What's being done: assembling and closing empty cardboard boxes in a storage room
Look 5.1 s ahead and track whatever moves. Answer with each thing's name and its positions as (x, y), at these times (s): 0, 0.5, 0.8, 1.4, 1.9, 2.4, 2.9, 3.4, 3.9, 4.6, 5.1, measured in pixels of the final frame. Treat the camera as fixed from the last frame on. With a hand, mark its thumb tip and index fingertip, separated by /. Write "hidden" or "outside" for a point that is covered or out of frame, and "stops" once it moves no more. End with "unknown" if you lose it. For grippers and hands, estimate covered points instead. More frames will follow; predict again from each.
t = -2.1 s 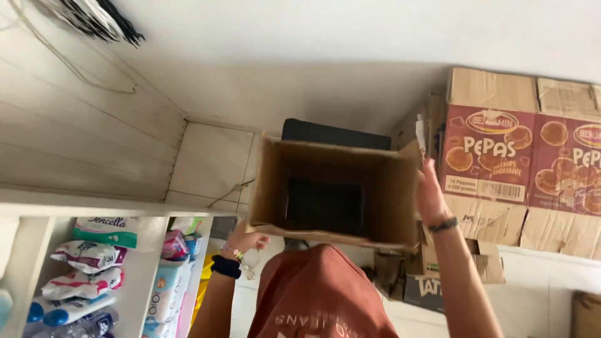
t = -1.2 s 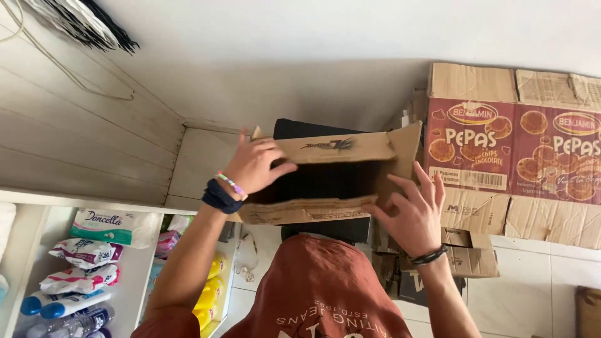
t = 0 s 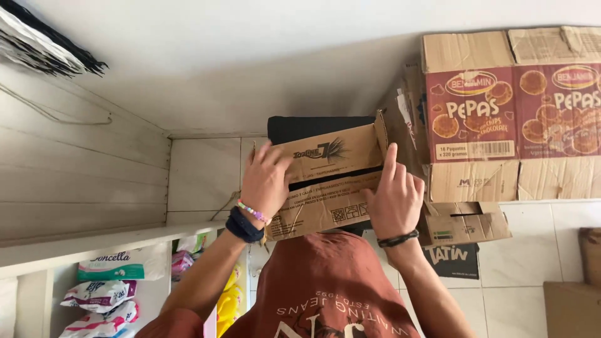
small brown cardboard box: (324, 180) (321, 185) (320, 190) (312, 188) (319, 187) (322, 184) (319, 173) (329, 175) (333, 189) (329, 186) (329, 180)
left hand: (289, 174)/(291, 163) (304, 166)/(276, 134) (292, 178)/(279, 141) (252, 183)/(243, 142) (261, 186)/(263, 159) (283, 194)/(272, 189) (302, 182)/(286, 130) (324, 189)/(281, 155) (313, 185)/(299, 151) (309, 136)/(334, 112) (297, 134)/(325, 119)
right hand: (367, 196)/(393, 147) (328, 207)/(337, 180) (305, 190)/(285, 150) (277, 190)/(267, 170) (276, 151)/(278, 149) (276, 159)/(281, 162) (378, 129)/(379, 123) (373, 142)/(379, 136) (354, 132)/(352, 121) (313, 158)/(328, 119) (320, 142)/(326, 123)

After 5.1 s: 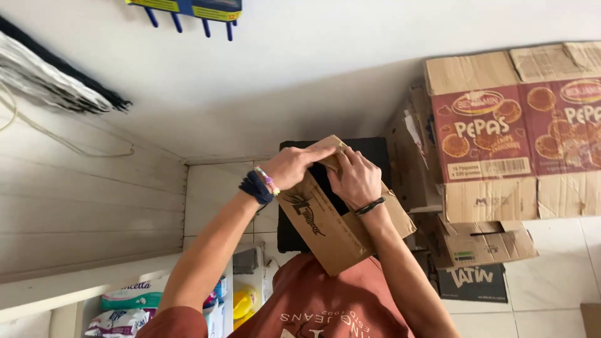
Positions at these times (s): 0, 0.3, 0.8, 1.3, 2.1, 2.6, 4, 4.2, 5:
small brown cardboard box: (342, 205) (343, 204) (338, 204) (339, 200) (340, 197) (336, 199) (345, 217) (342, 218) (351, 186)
left hand: (309, 162)/(335, 147) (299, 156)/(330, 145) (285, 158)/(315, 152) (290, 175)/(314, 172) (304, 182)/(287, 153) (305, 171)/(284, 156) (284, 196)/(284, 178) (273, 192)/(283, 194) (328, 182)/(316, 154)
right hand: (331, 167)/(336, 149) (339, 160)/(342, 149) (347, 157)/(348, 154) (356, 153)/(358, 162) (326, 175)/(321, 160) (374, 159)/(365, 156) (439, 221)/(424, 213) (407, 219)/(394, 211) (413, 205)/(422, 188)

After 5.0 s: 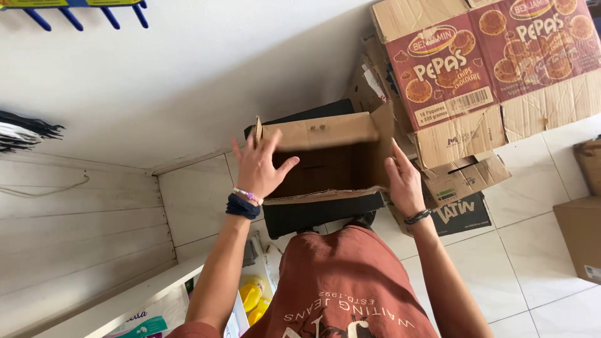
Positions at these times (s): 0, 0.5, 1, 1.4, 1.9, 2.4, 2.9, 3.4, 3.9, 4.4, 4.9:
small brown cardboard box: (324, 158) (316, 156) (314, 158) (318, 167) (306, 162) (316, 160) (318, 161) (326, 162) (322, 166) (321, 162) (332, 188)
left hand: (300, 160)/(280, 133) (284, 153)/(278, 130) (282, 157)/(268, 126) (270, 169)/(266, 136) (245, 155)/(233, 138) (243, 175)/(264, 155) (254, 179)/(271, 165) (301, 185)/(282, 159) (310, 184)/(300, 167) (305, 191)/(281, 143) (317, 187)/(307, 190)
right hand: (388, 162)/(394, 142) (353, 173)/(376, 134) (331, 178)/(329, 172) (300, 171)/(285, 133) (289, 168)/(285, 126) (293, 154)/(288, 135) (293, 154)/(288, 138) (305, 162)/(292, 147) (339, 153)/(363, 125) (377, 161)/(363, 134) (328, 171)/(341, 131)

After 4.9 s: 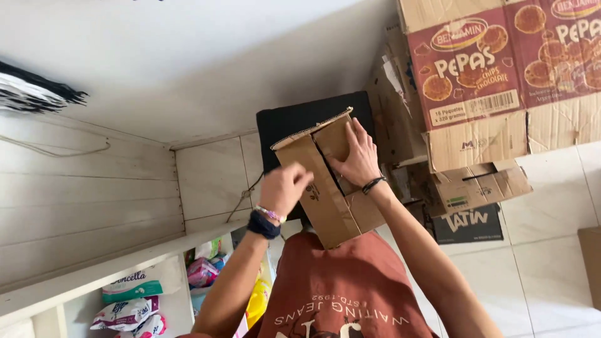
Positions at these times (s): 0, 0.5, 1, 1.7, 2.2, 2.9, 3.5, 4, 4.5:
small brown cardboard box: (331, 180) (343, 186) (339, 186) (337, 175) (326, 167) (326, 167) (330, 170) stops
left hand: (315, 177)/(305, 179) (322, 130)/(339, 129) (315, 130)/(325, 134) (301, 155)/(277, 137) (303, 150)/(285, 147) (305, 148)/(291, 142) (304, 147)/(293, 142) (326, 142)/(290, 121) (338, 144)/(298, 115)
right hand: (329, 162)/(347, 123) (336, 162)/(351, 128) (342, 158)/(346, 131) (395, 128)/(387, 117) (345, 185)/(366, 164) (347, 188)/(369, 169) (347, 192)/(371, 174) stops

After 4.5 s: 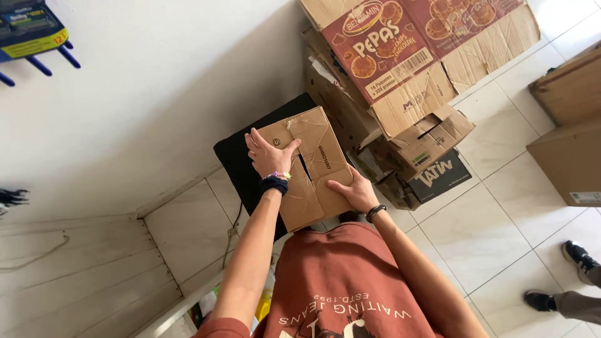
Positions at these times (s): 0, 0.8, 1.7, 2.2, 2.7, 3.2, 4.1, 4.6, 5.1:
small brown cardboard box: (302, 167) (305, 170) (307, 171) (297, 166) (304, 183) (298, 169) (298, 165) (295, 160) (293, 155)
left hand: (300, 141)/(252, 129) (300, 145)/(253, 128) (289, 185)/(278, 183) (251, 160)/(230, 154) (265, 190)/(252, 190) (252, 167)/(249, 171) (246, 169)/(247, 170) (241, 162)/(244, 164) (242, 157)/(236, 162)
right hand: (325, 181)/(340, 161) (326, 185)/(344, 168) (330, 191)/(346, 170) (323, 163)/(330, 139) (371, 148)/(361, 148) (327, 152)/(344, 131) (338, 134)/(340, 122) (339, 127)/(338, 119) (337, 122)/(335, 117)

